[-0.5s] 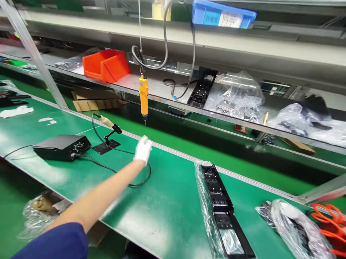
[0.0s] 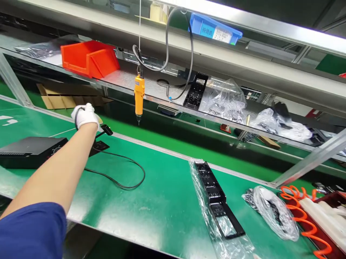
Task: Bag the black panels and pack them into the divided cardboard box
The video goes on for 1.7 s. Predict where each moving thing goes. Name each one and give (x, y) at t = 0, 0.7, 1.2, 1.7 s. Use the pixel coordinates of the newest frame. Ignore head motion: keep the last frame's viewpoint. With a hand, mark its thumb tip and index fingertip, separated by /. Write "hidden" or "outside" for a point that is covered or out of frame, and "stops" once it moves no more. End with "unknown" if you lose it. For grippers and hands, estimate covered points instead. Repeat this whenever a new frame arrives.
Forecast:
pale yellow corded electric screwdriver: (96, 118) (189, 147) (243, 163) (240, 167)
left hand: (93, 102)/(97, 108) (238, 169)/(232, 170) (204, 178)/(196, 172) (208, 177)/(204, 174)

